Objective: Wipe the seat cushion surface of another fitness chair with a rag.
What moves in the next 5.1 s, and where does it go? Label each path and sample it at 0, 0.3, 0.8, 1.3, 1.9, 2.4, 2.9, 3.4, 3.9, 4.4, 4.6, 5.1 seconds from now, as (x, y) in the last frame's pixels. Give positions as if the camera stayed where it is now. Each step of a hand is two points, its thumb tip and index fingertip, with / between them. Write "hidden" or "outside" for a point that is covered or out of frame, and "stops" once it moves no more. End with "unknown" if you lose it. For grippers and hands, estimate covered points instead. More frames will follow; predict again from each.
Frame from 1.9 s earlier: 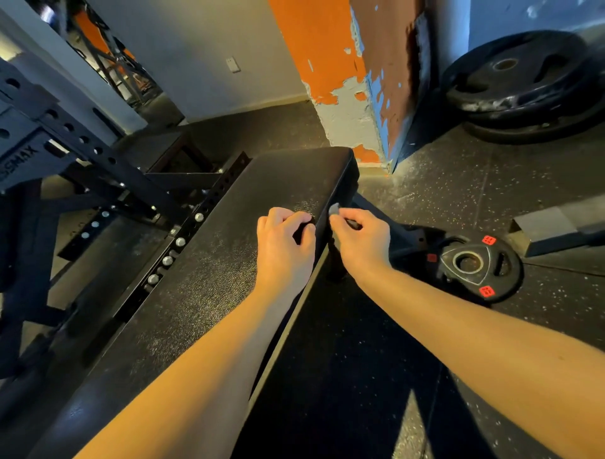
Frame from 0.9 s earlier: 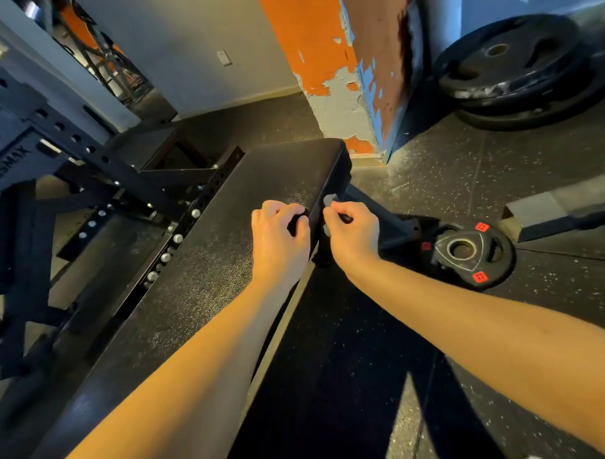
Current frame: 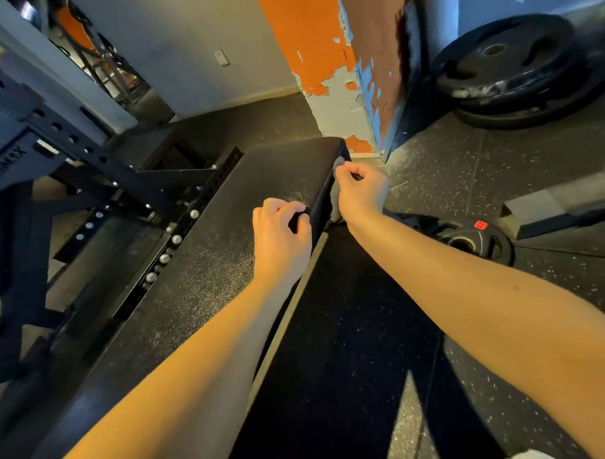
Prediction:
green and gray rag: (337, 189) (327, 203) (328, 204) (329, 203) (327, 185) (317, 206) (313, 241) (296, 280) (294, 304) (319, 319) (308, 323) (300, 349)
left hand: (301, 212)/(304, 205) (294, 220)/(298, 213) (285, 246)/(286, 240) (283, 250)/(289, 251) (285, 254)/(291, 256) (283, 253)/(289, 253) (269, 271)/(275, 273) (266, 287)/(269, 276) (259, 288)/(263, 275) (262, 289)/(267, 276) (257, 294)/(261, 275) (316, 372)/(285, 334)
right hand: (344, 166)/(343, 163) (325, 209)/(331, 193) (332, 193)/(334, 188) (330, 193)/(333, 192) (311, 178)/(307, 177) (320, 189)/(319, 185) (320, 218)/(319, 220) (296, 263)/(298, 264) (285, 304)/(283, 302) (337, 305)/(318, 291) (325, 313)/(306, 295) (308, 333)/(294, 322)

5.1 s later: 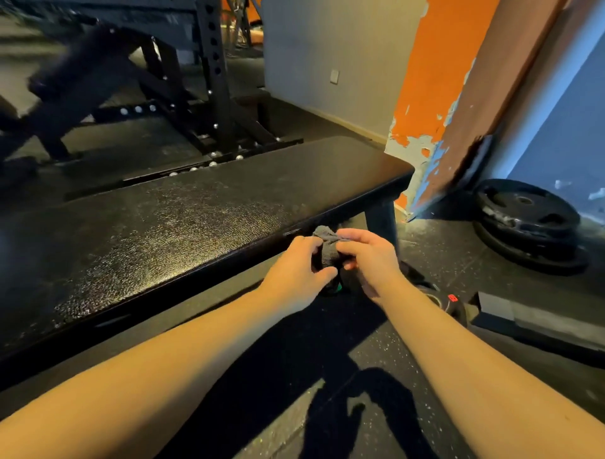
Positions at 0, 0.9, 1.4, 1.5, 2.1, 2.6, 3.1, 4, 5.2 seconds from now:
green and gray rag: (328, 251) (301, 292) (331, 228) (327, 226) (330, 223) (311, 232) (302, 238) (271, 257) (306, 236)
left hand: (335, 266)/(324, 237) (299, 269)/(307, 268) (278, 228)/(272, 219) (277, 227)/(272, 218) (275, 227)/(272, 214) (258, 234)/(264, 237) (251, 238)/(257, 241) (242, 243)/(247, 250) (229, 249)/(246, 241)
right hand: (338, 247)/(335, 233) (303, 275)/(295, 271) (347, 216)/(357, 206) (338, 210)/(347, 206) (344, 212)/(348, 208) (326, 219)/(331, 217) (318, 221)/(318, 225) (283, 238)/(285, 240) (317, 221)/(311, 226)

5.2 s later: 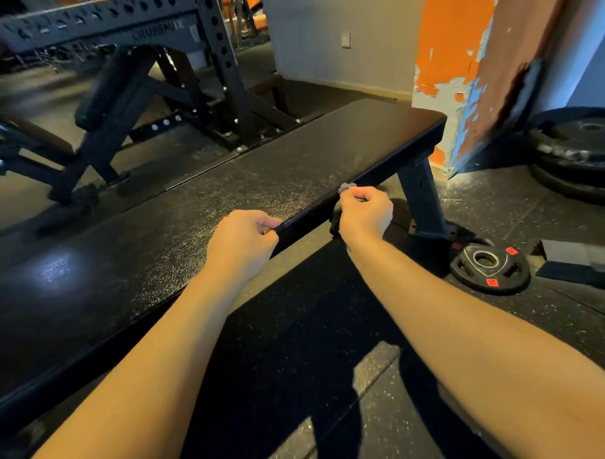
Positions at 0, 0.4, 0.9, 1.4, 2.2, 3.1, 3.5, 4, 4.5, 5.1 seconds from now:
green and gray rag: (338, 206) (339, 192) (316, 176) (363, 147) (298, 239) (304, 226) (252, 265) (251, 270) (272, 326) (277, 360)
left hand: (267, 230)/(280, 220) (271, 229)/(281, 223) (272, 228)/(280, 222) (272, 229)/(282, 222) (263, 229)/(260, 235) (250, 239)/(248, 236) (239, 247)/(234, 246) (224, 260)/(219, 261) (265, 332)/(255, 307) (256, 321)/(258, 343)
right hand: (347, 190)/(342, 195) (350, 168)/(343, 175) (326, 176)/(313, 174) (369, 149)/(365, 145) (306, 228)/(312, 237) (315, 217)/(322, 220) (256, 256)/(268, 259) (262, 256)/(270, 262) (268, 303)/(278, 298) (284, 351)/(283, 346)

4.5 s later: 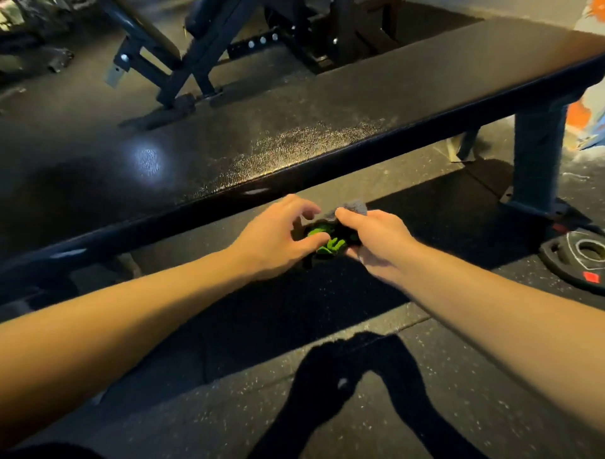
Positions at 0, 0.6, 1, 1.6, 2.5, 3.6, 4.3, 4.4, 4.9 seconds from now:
green and gray rag: (331, 235) (327, 269) (317, 285) (347, 287) (341, 273) (340, 284) (336, 222) (343, 190) (319, 164)
left hand: (325, 235)/(321, 212) (317, 229)/(314, 248) (334, 233)/(326, 251) (298, 274)/(304, 275) (308, 281)/(306, 267) (343, 281)/(327, 263) (323, 200)/(327, 193) (308, 175)/(311, 169) (256, 176)/(265, 164)
right hand: (333, 213)/(341, 215) (335, 264)/(334, 262) (335, 281)/(323, 264) (338, 238)/(329, 252) (373, 254)/(371, 250) (349, 252)/(337, 263) (342, 205)/(347, 199) (356, 178)/(363, 172) (313, 151)/(326, 164)

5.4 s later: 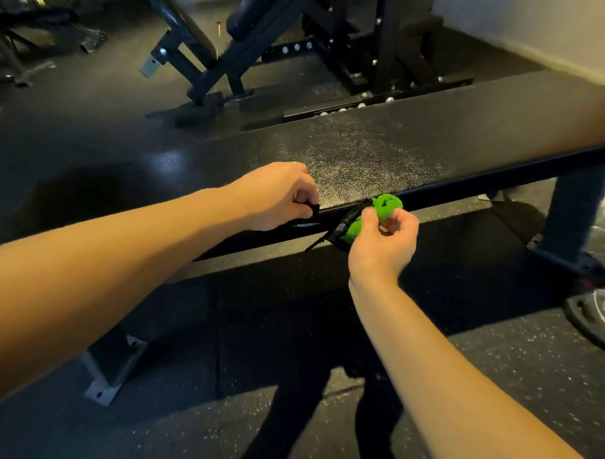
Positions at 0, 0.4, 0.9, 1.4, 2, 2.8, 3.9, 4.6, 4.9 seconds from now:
green and gray rag: (364, 220) (325, 233) (350, 269) (343, 228) (353, 225) (299, 240) (282, 243) (317, 236) (287, 242)
left hand: (312, 209)/(317, 202) (309, 210)/(320, 201) (309, 209)/(320, 199) (295, 208)/(296, 208) (290, 210)/(292, 200) (283, 212)/(276, 218) (271, 217)/(281, 213) stops
right hand: (373, 205)/(389, 208) (333, 224)/(341, 217) (359, 257)/(369, 249) (360, 221)/(377, 212) (369, 212)/(379, 208) (314, 224)/(314, 224) (284, 234)/(281, 239) (324, 225)/(324, 228) (290, 233)/(289, 238)

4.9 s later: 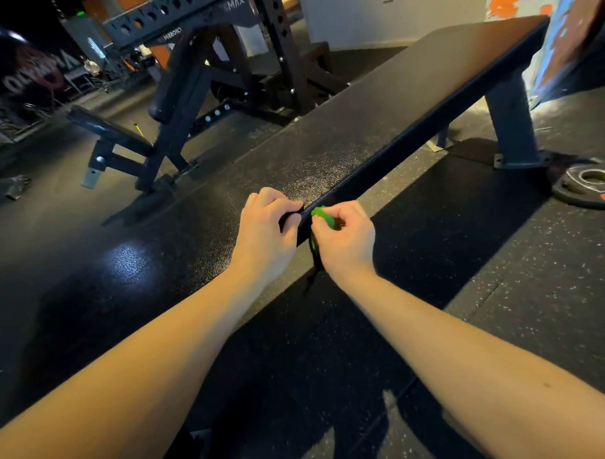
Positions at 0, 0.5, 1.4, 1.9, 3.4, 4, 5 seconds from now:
green and gray rag: (319, 227) (321, 223) (345, 200) (328, 209) (251, 275) (243, 296) (290, 221)
left hand: (293, 213)/(300, 205) (293, 213)/(300, 204) (295, 213)/(300, 205) (268, 232)/(267, 239) (217, 273)/(223, 264) (198, 288)/(201, 278) (178, 303)/(178, 294)
right hand: (317, 218)/(319, 222) (322, 211)/(323, 215) (342, 196)/(352, 191) (335, 197)/(343, 188) (255, 269)/(258, 260) (242, 285)/(251, 280) (284, 217)/(285, 204)

